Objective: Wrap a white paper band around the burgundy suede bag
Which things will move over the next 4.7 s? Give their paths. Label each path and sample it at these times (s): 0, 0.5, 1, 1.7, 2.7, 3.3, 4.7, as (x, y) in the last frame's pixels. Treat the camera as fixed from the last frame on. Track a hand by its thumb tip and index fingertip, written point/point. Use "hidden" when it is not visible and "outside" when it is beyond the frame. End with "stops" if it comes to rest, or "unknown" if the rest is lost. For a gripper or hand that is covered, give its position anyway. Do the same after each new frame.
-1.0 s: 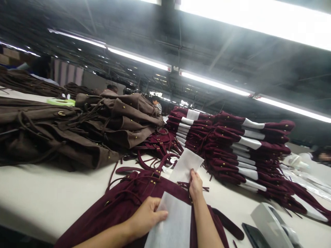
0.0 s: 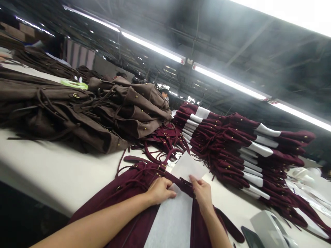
white paper band: (175, 210) (171, 212) (168, 218) (166, 232) (168, 236) (168, 237) (177, 226)
burgundy suede bag: (147, 219) (147, 219) (147, 219) (147, 219) (147, 219) (147, 219) (174, 241)
left hand: (175, 195)/(170, 196) (172, 189)/(168, 190) (175, 191)/(171, 193) (173, 190)/(168, 193) (178, 170)/(175, 170) (177, 169)/(176, 167) (147, 225)/(164, 208)
right hand: (190, 176)/(191, 185) (189, 185)/(186, 190) (181, 218)/(176, 220) (183, 242)/(178, 242) (185, 189)/(187, 194) (180, 190)/(176, 186) unknown

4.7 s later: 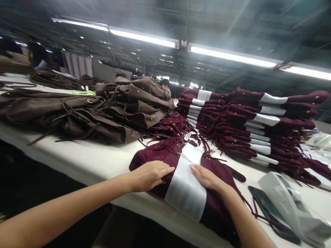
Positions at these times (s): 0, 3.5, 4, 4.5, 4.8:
white paper band: (187, 183) hidden hidden (185, 171) (187, 175)
burgundy suede bag: (181, 180) (173, 174) stops
left hand: (165, 184)/(175, 173) (171, 155)/(172, 154) unknown

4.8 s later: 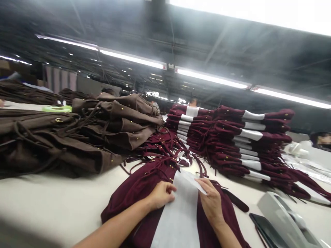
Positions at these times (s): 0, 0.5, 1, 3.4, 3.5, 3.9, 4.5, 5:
white paper band: (180, 210) (180, 211) (178, 214) (175, 231) (174, 238) (176, 232) (175, 234) (174, 228)
left hand: (172, 199)/(176, 191) (174, 204)/(181, 193) (179, 200)/(181, 199) unknown
right hand: (197, 185)/(193, 180) (193, 190)/(190, 186) (187, 200)/(185, 204) (157, 191)/(152, 184) (169, 204)/(162, 194) (199, 212)/(197, 214) (194, 217)/(194, 217) (186, 208)/(188, 213)

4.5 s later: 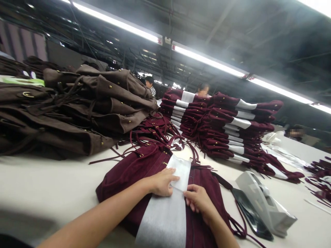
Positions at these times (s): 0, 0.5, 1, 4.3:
white paper band: (167, 205) (166, 201) (167, 197) (169, 206)
left hand: (171, 192)/(179, 179) (171, 172)/(179, 171) (172, 169)/(177, 164) (179, 188)/(180, 194)
right hand: (184, 192)/(184, 192) (177, 185)/(179, 189) (182, 178)/(185, 182) (186, 176)/(184, 176)

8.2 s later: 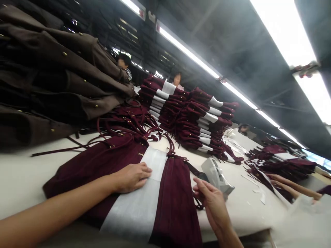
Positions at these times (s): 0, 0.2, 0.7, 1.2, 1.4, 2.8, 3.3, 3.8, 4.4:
white paper band: (139, 196) (141, 195) (140, 196) (140, 196) (140, 197) hidden hidden (145, 180) (145, 184)
piece of clear tape: (193, 176) (169, 168) (153, 178) (153, 179) (154, 177) stops
right hand: (198, 181)/(195, 180) (168, 168)/(168, 172) (153, 173)/(157, 175) (156, 178)/(160, 173) (156, 178)/(160, 173) (160, 206)/(158, 198) (245, 185)/(245, 185) (228, 176)/(227, 179) (237, 181)/(234, 183)

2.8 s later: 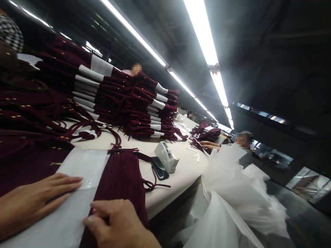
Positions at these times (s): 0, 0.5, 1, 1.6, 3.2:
white paper band: hidden hidden (68, 198) (65, 204) (69, 197)
burgundy suede bag: (65, 189) (65, 189) (65, 189) (65, 189) (27, 210)
right hand: (82, 223)/(84, 212) (184, 156)/(185, 155) (174, 153)/(174, 156) (179, 155)/(177, 157) unknown

